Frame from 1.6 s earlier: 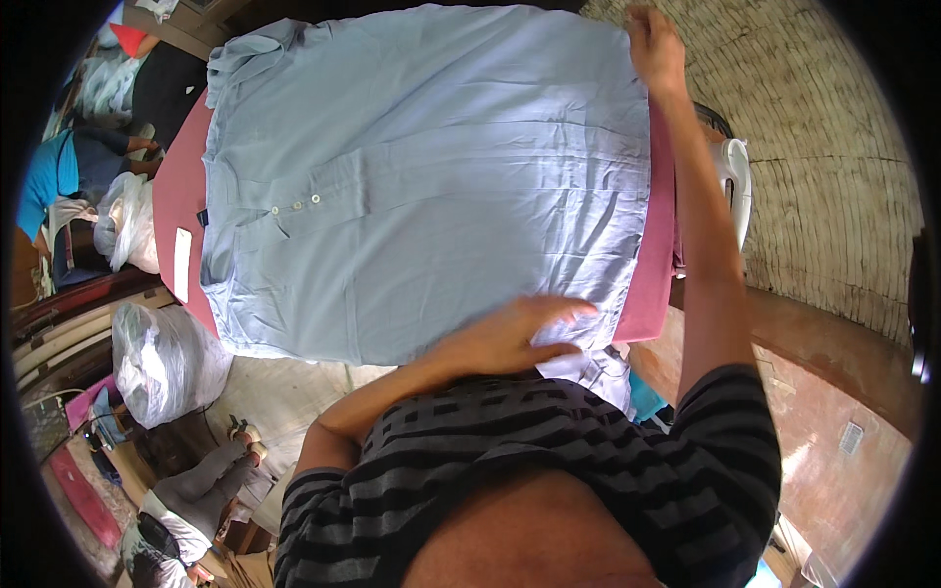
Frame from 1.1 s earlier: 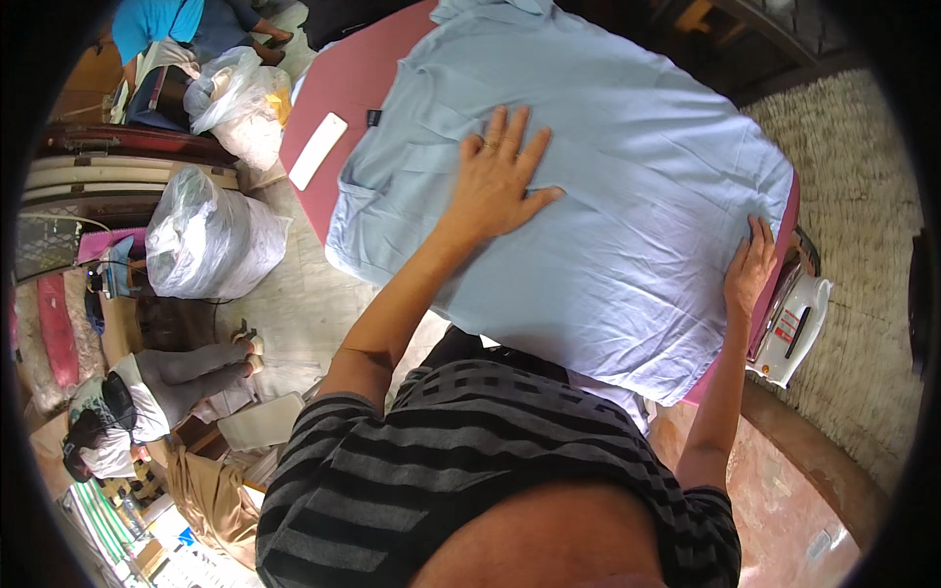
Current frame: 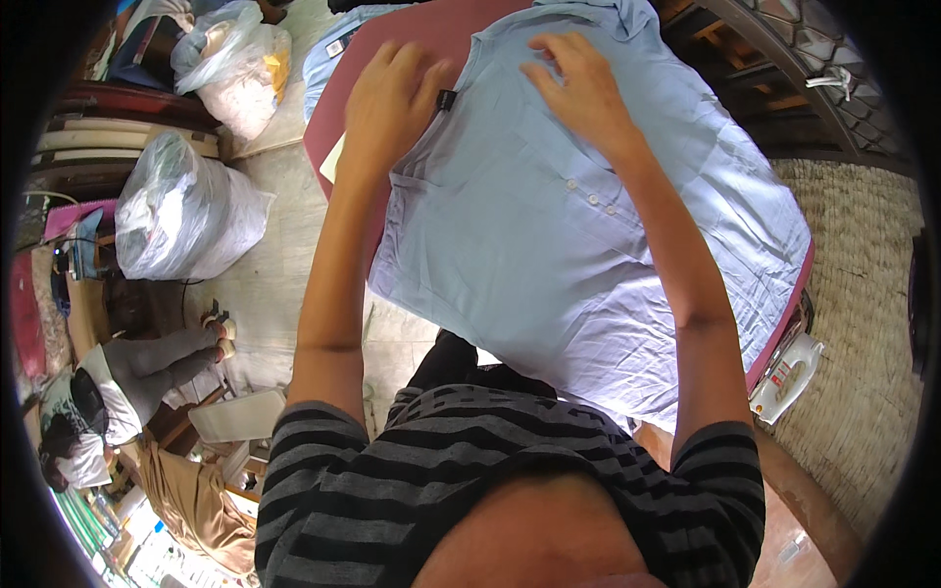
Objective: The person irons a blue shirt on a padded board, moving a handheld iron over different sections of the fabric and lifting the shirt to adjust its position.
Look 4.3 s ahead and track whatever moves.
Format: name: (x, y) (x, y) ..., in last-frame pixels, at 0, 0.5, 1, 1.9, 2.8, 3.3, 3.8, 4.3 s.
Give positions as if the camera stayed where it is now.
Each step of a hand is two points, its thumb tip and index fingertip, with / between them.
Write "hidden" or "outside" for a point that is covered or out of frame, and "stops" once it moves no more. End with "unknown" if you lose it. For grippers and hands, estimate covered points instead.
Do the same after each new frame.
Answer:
light blue shirt: (588, 228) (572, 229) (566, 239) (622, 198) (669, 252) (675, 254) (682, 253) (670, 248)
left hand: (447, 76)/(428, 69) (417, 167)/(394, 164) (406, 180)/(389, 181) (515, 177)/(513, 142) (573, 127)/(564, 103) (710, 300)/(729, 271) (726, 310)/(751, 288) (738, 310)/(755, 286)
right hand: (531, 61)/(535, 39) (498, 72)/(495, 56) (499, 156)/(498, 149) (460, 64)/(454, 46) (752, 322)/(767, 317) (767, 311)/(772, 309) (795, 366)/(807, 363) (807, 365)/(795, 372)

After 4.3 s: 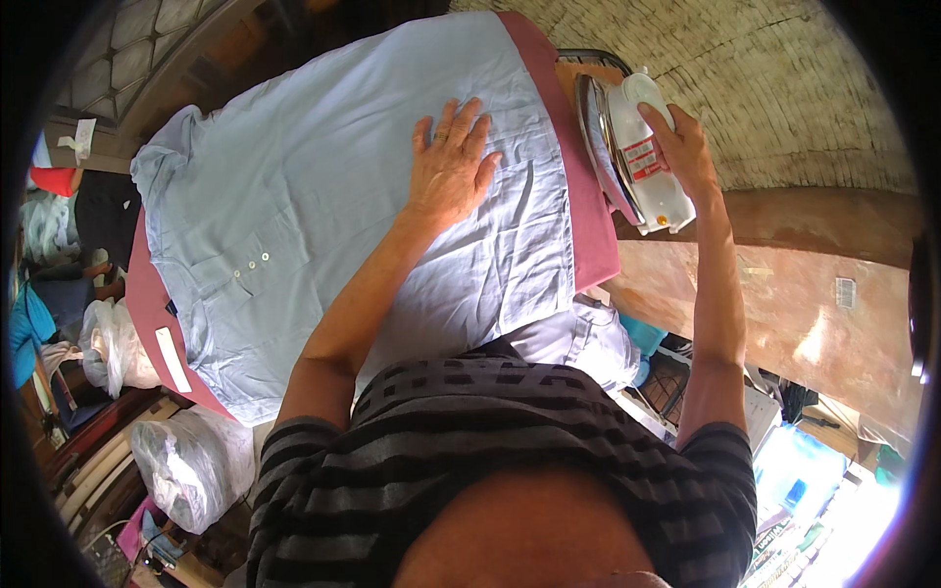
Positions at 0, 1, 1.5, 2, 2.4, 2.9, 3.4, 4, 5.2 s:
light blue shirt: (360, 206) (357, 240) (357, 236) (353, 238) (349, 231) (340, 234) (338, 215) (344, 219) (353, 239)
white electric iron: (640, 151) (547, 160) (549, 185) (487, 149) (469, 143) (506, 162) (549, 193) (565, 142) (567, 180)
left hand: (494, 158)/(486, 121) (383, 176)/(363, 138) (380, 173)/(360, 135) (372, 170)/(358, 136) (373, 171)/(358, 136) (375, 174)/(358, 140) (444, 164)/(429, 120) (485, 185)/(468, 135) (471, 182)/(454, 133)
right hand: (637, 108)/(643, 127) (530, 112)/(540, 96) (531, 147)/(536, 127) (470, 114)/(476, 102) (441, 99)/(471, 100) (493, 109)/(512, 123) (548, 154)/(561, 140) (571, 92)/(582, 100) (563, 147)/(559, 122)

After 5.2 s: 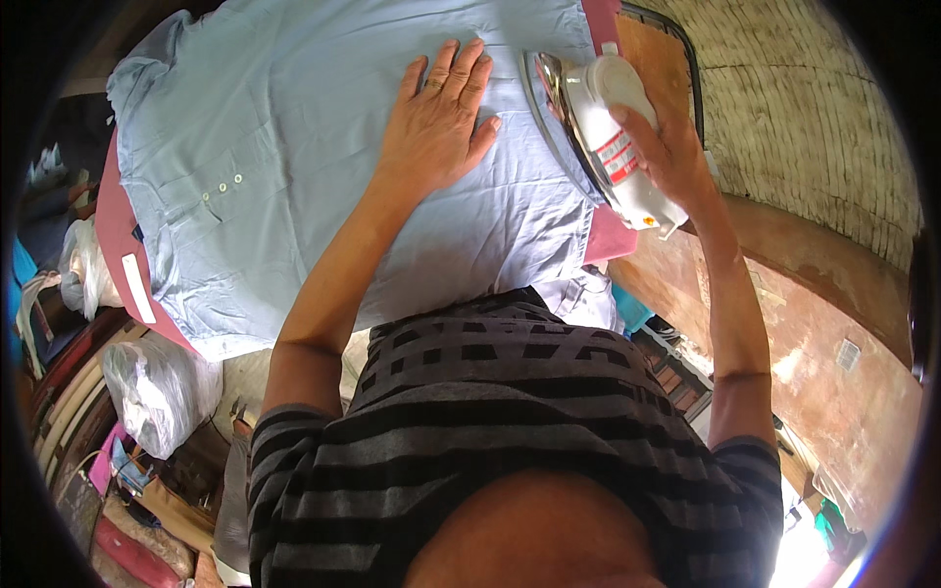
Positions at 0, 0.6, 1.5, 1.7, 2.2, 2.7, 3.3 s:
light blue shirt: (346, 162) (346, 155) (369, 150) (357, 161) (343, 168) (325, 169) (341, 165)
white electric iron: (610, 144) (595, 115) (497, 78) (418, 85) (251, 131) (204, 145) (205, 141)
left hand: (495, 118)/(487, 60) (355, 147)/(328, 111) (153, 192)/(153, 200) (151, 195)/(150, 203) (155, 189)/(153, 197) stops
right hand: (614, 106)/(614, 77) (586, 73)/(592, 67) (525, 81)/(539, 38) (443, 85)/(455, 32) (221, 142)/(253, 87) (181, 155)/(188, 104) (166, 168)/(183, 117)

